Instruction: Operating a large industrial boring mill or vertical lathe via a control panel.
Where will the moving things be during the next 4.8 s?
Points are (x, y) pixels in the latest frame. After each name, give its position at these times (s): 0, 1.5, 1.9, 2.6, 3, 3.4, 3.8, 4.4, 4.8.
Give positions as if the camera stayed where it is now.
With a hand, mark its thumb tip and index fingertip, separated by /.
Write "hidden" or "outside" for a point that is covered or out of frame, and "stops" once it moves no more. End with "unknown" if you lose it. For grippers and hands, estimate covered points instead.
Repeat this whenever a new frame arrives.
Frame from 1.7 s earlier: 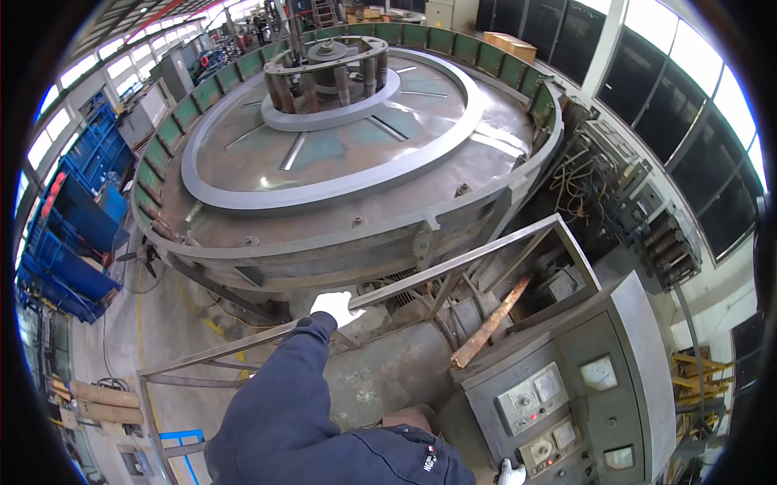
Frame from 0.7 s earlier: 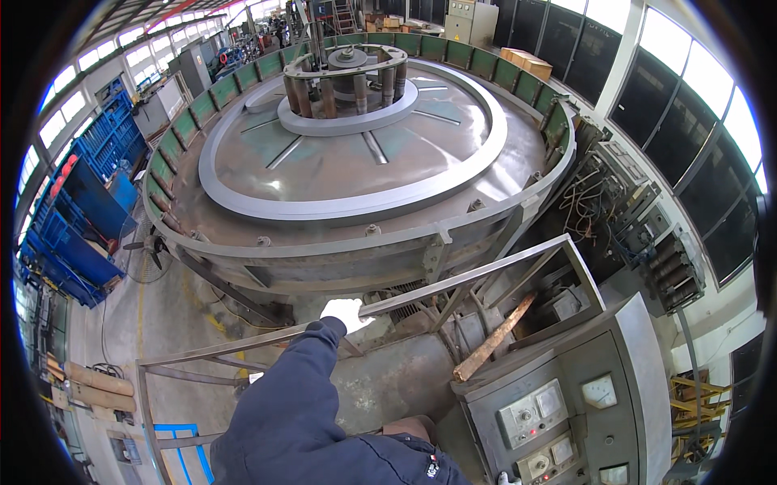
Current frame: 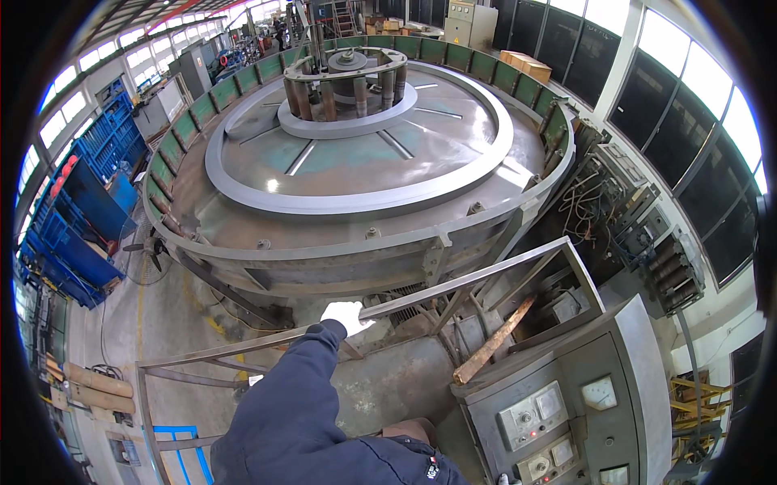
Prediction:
right hand: (504, 475)/(515, 481) (502, 475)/(514, 481) (501, 475)/(506, 480) (500, 475)/(506, 483) (506, 455)/(508, 459) (519, 424)/(535, 426) (518, 422)/(533, 422) stops

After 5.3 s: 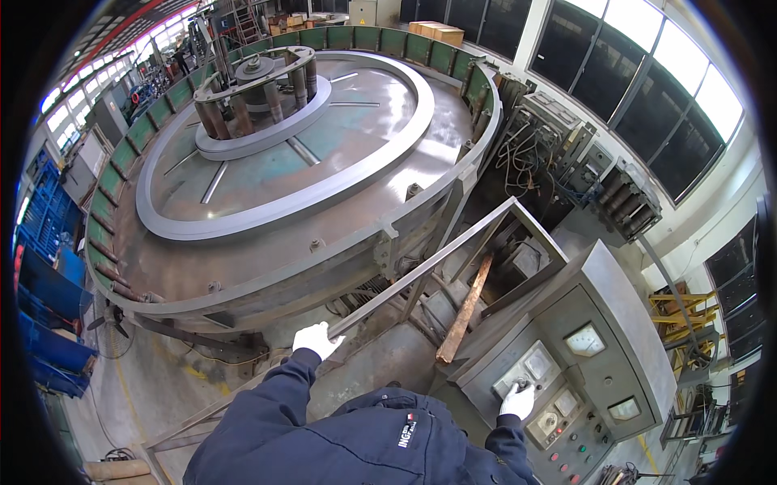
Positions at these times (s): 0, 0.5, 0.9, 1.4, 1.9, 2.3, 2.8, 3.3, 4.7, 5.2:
right hand: (518, 383)/(525, 383) (519, 383)/(525, 385) (519, 383)/(525, 385) (517, 384)/(527, 383) (517, 384)/(526, 384) (517, 384)/(526, 383) (518, 384)/(525, 385) (518, 384)/(525, 385) (504, 400)/(510, 407) (494, 401)/(503, 406)

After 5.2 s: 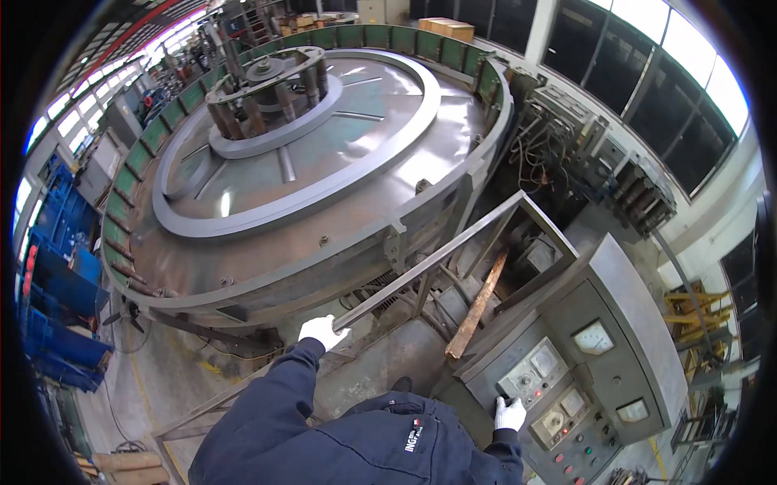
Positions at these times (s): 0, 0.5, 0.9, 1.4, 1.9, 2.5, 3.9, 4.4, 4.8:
right hand: (501, 399)/(509, 405) (484, 413)/(507, 402) stops

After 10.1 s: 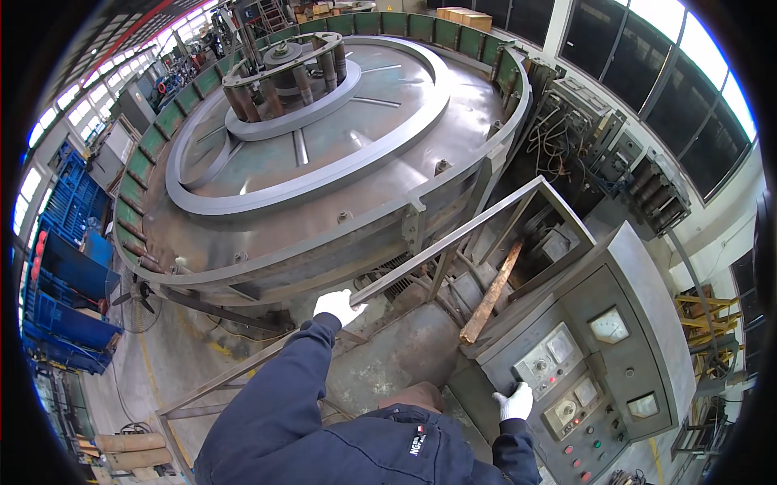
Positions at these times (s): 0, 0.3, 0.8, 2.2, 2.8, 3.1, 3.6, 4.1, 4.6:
left hand: (366, 306)/(347, 300) (366, 306)/(346, 299) (366, 306)/(348, 300) (355, 289)/(336, 282) (356, 292)/(336, 284) (356, 292)/(336, 283) (357, 295)/(338, 286) (359, 306)/(341, 296) (364, 306)/(346, 299)
right hand: (494, 397)/(518, 387) (495, 397)/(518, 387) (495, 397)/(519, 387) (489, 386)/(506, 376) (487, 389)/(507, 378) (486, 389)/(506, 378) (489, 390)/(506, 382) (490, 395)/(513, 387) (492, 396)/(516, 388)

